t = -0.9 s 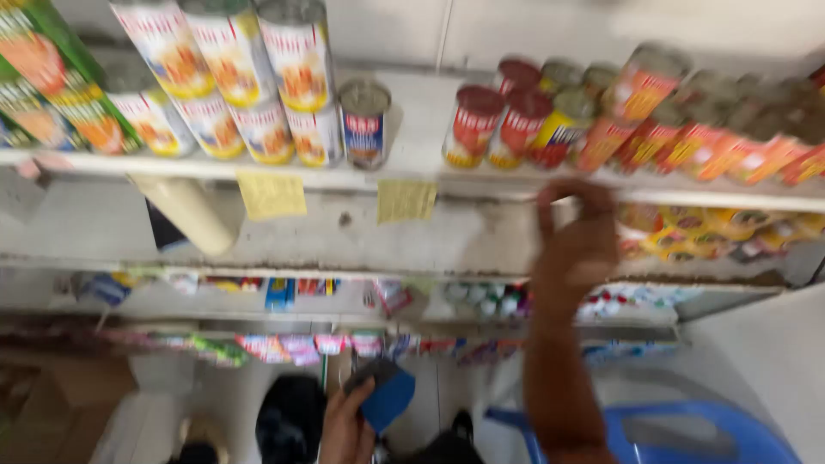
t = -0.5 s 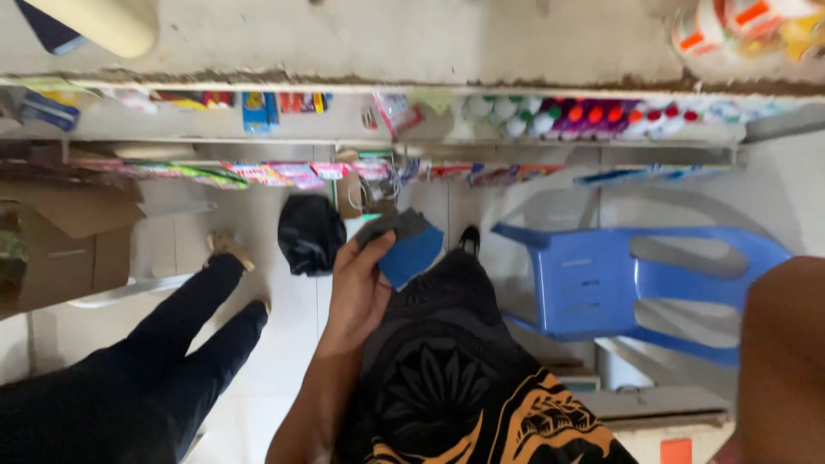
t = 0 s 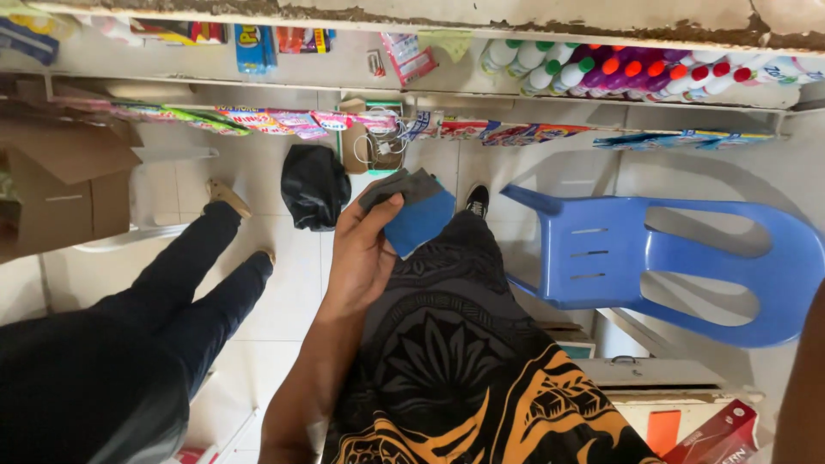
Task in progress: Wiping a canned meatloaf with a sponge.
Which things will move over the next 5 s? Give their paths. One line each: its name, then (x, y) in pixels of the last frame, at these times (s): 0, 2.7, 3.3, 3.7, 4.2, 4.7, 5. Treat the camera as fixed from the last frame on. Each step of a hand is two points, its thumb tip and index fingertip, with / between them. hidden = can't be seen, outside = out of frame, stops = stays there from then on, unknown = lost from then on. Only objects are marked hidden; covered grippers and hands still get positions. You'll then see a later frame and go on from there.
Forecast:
blue and grey sponge: (412, 211) (447, 354) outside outside outside outside outside
red Fiesta meatloaf can: hidden (436, 416) (436, 416) (436, 416) (434, 412) (445, 405) (461, 415)
left hand: (397, 203)/(401, 182) (431, 370)/(416, 347) outside outside outside outside outside
right hand: (764, 167)/(724, 144) (440, 234)/(429, 231) outside (456, 436)/(444, 449) (461, 434)/(445, 443) (464, 432)/(455, 434) (488, 456)/(438, 453)

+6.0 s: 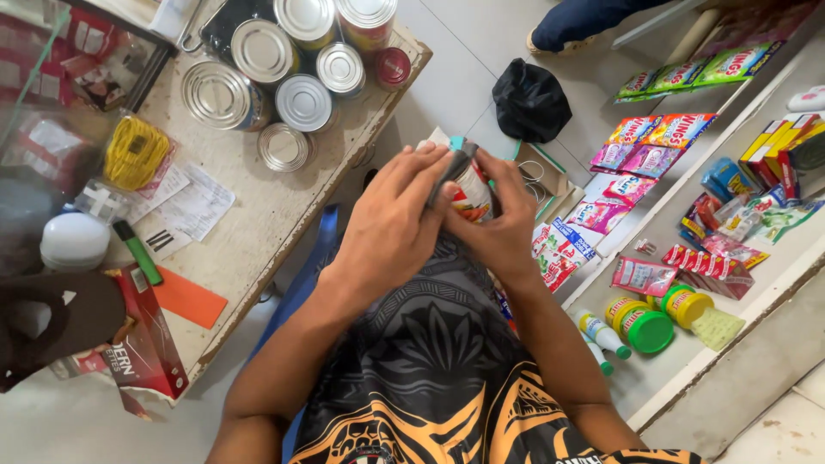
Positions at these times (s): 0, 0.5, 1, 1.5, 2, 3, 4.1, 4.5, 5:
blue and grey sponge: (451, 168) (456, 183) (489, 203) (541, 215) (573, 236) (633, 295) (606, 261) (592, 208) (612, 214)
red Fiesta meatloaf can: (467, 191) (485, 204) (503, 233) (524, 249) (542, 265) (554, 319) (540, 297) (538, 262) (547, 268)
left hand: (461, 186)/(457, 153) (456, 203)/(464, 160) (485, 217)/(497, 178) (531, 221)/(533, 202) (575, 236)/(573, 226) (637, 297)/(630, 293) (626, 300)/(621, 262) (614, 226)/(605, 207) (644, 225)/(625, 216)
right hand: (431, 196)/(470, 149) (442, 226)/(485, 167) (469, 264)/(516, 200) (502, 280)/(539, 221) (530, 298)/(568, 239) (598, 321)/(569, 289) (583, 275)/(558, 269) (567, 266)/(564, 238) (575, 267)/(570, 248)

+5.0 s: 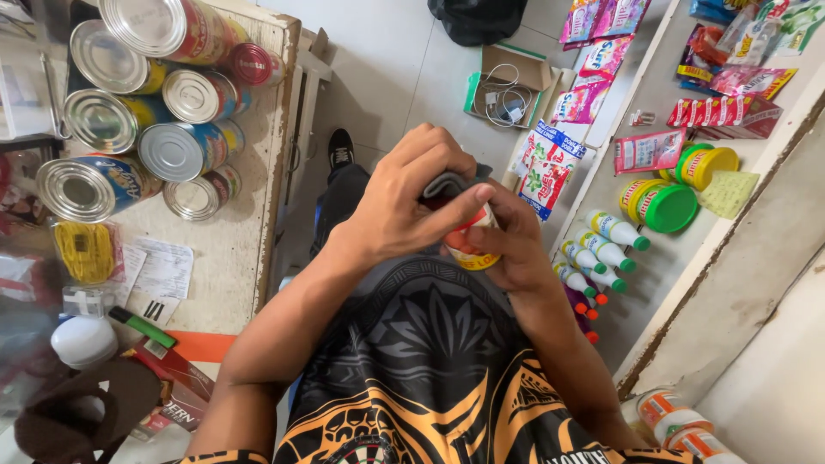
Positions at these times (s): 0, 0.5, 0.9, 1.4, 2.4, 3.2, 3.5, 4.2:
blue and grey sponge: (451, 184) (457, 202) (493, 201) (536, 219) (533, 215) (529, 248) (520, 239) (393, 174)
red Fiesta meatloaf can: (467, 229) (513, 222) (530, 231) (540, 237) (535, 244) (533, 248) (522, 246) (490, 199)
left hand: (488, 186)/(469, 180) (480, 195)/(479, 198) (485, 192)/(495, 191) (545, 216)/(534, 215) (537, 208)/(538, 210) (533, 250)/(540, 239) (519, 241)/(526, 233) (365, 151)/(394, 165)
right hand: (467, 237)/(463, 212) (548, 219)/(490, 212) (555, 254)/(521, 219) (536, 268)/(528, 212) (538, 285)/(523, 218) (564, 241)/(521, 222) (551, 241)/(508, 221) (539, 193)/(478, 175)

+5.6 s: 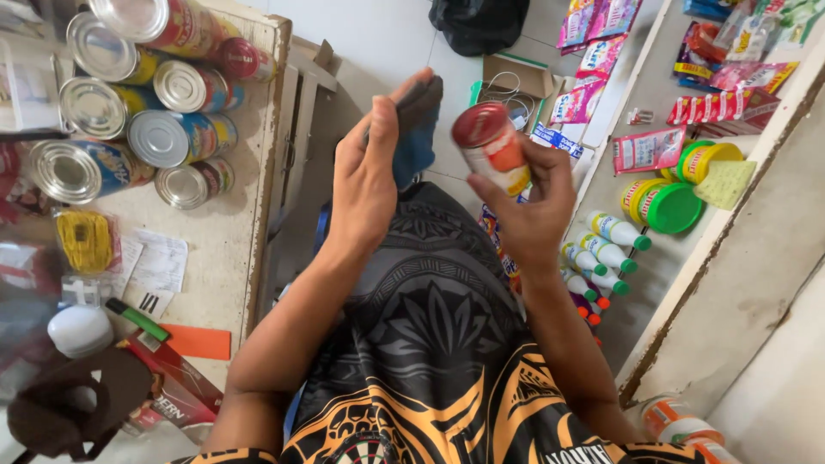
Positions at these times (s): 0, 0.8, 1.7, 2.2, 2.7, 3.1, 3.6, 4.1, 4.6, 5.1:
blue and grey sponge: (415, 129) (474, 158) (423, 149) (315, 157) (243, 178) (212, 183) (217, 172) (204, 152) (212, 179) (169, 157)
red Fiesta meatloaf can: (492, 148) (498, 181) (451, 158) (356, 153) (301, 168) (258, 177) (254, 160) (320, 134) (316, 148) (282, 170)
left hand: (383, 104)/(430, 76) (489, 163)/(492, 129) (486, 172)/(450, 116) (367, 183)/(329, 112) (213, 161)/(253, 167) (166, 172)/(210, 158) (169, 164)/(224, 152) (167, 161)/(207, 131) (192, 174)/(230, 154) (142, 171)/(172, 130)
right hand: (476, 183)/(521, 148) (485, 224)/(519, 180) (440, 196)/(483, 127) (342, 200)/(372, 117) (277, 197)/(340, 128) (233, 192)/(271, 137) (226, 167)/(268, 112) (340, 120)/(341, 115) (302, 155)/(331, 116) (260, 201)/(300, 117)

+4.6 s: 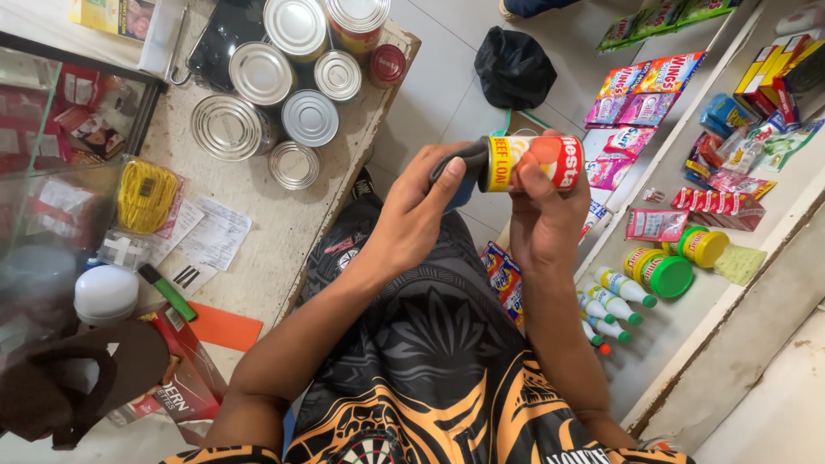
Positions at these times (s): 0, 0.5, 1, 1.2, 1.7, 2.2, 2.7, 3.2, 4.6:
blue and grey sponge: (464, 170) (448, 142) (469, 161) (458, 159) (476, 157) (535, 198) (627, 201) (651, 216) (646, 203)
red Fiesta meatloaf can: (532, 164) (515, 176) (500, 174) (488, 178) (506, 179) (563, 187) (640, 199) (665, 208) (677, 208)
left hand: (458, 162)/(482, 152) (426, 149)/(451, 119) (471, 178)/(486, 138) (466, 175)/(476, 130) (486, 172)/(493, 134) (567, 164)/(574, 137) (661, 177)/(664, 150) (701, 181)/(689, 162) (706, 230)/(670, 181)
right hand: (530, 168)/(548, 140) (489, 199)/(545, 135) (470, 194)/(526, 131) (455, 202)/(515, 131) (471, 196)/(540, 131) (537, 200)/(580, 142) (613, 205)/(668, 161) (638, 213)/(703, 167) (665, 227)/(700, 188)

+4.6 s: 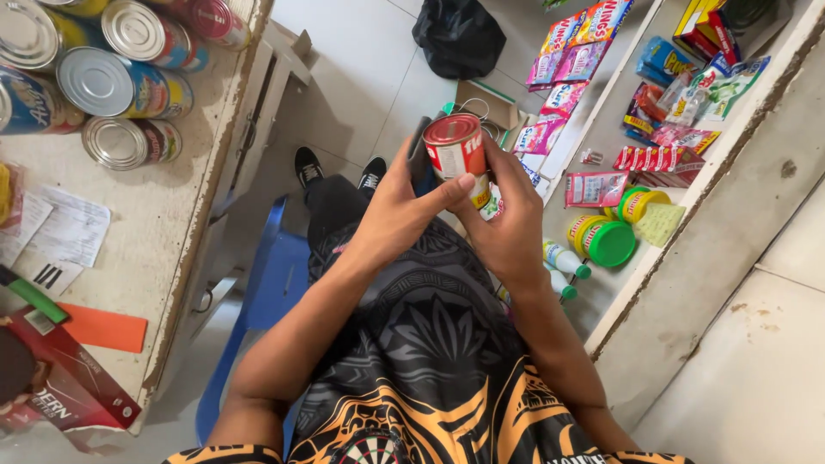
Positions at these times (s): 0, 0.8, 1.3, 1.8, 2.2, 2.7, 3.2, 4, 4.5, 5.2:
blue and grey sponge: (420, 155) (423, 138) (394, 113) (319, 88) (283, 106) (250, 100) (218, 111) (206, 102) (218, 118) (195, 99)
red Fiesta meatloaf can: (459, 159) (462, 149) (443, 110) (364, 105) (325, 133) (310, 116) (293, 114) (279, 119) (293, 118) (271, 117)
left hand: (480, 182)/(457, 128) (498, 173)/(464, 113) (450, 158)/(424, 81) (386, 146)/(368, 56) (326, 158)/(341, 92) (230, 91)/(290, 68) (184, 103)/(257, 69) (167, 83)/(247, 57) (168, 90)/(263, 79) (148, 72)/(241, 57)
right hand: (448, 183)/(482, 132) (457, 163)/(487, 121) (417, 127)/(471, 86) (349, 134)/(394, 81) (302, 156)/(358, 117) (275, 141)/(345, 102) (265, 138)/(327, 97) (252, 149)/(315, 96) (268, 147)/(329, 98) (245, 146)/(312, 95)

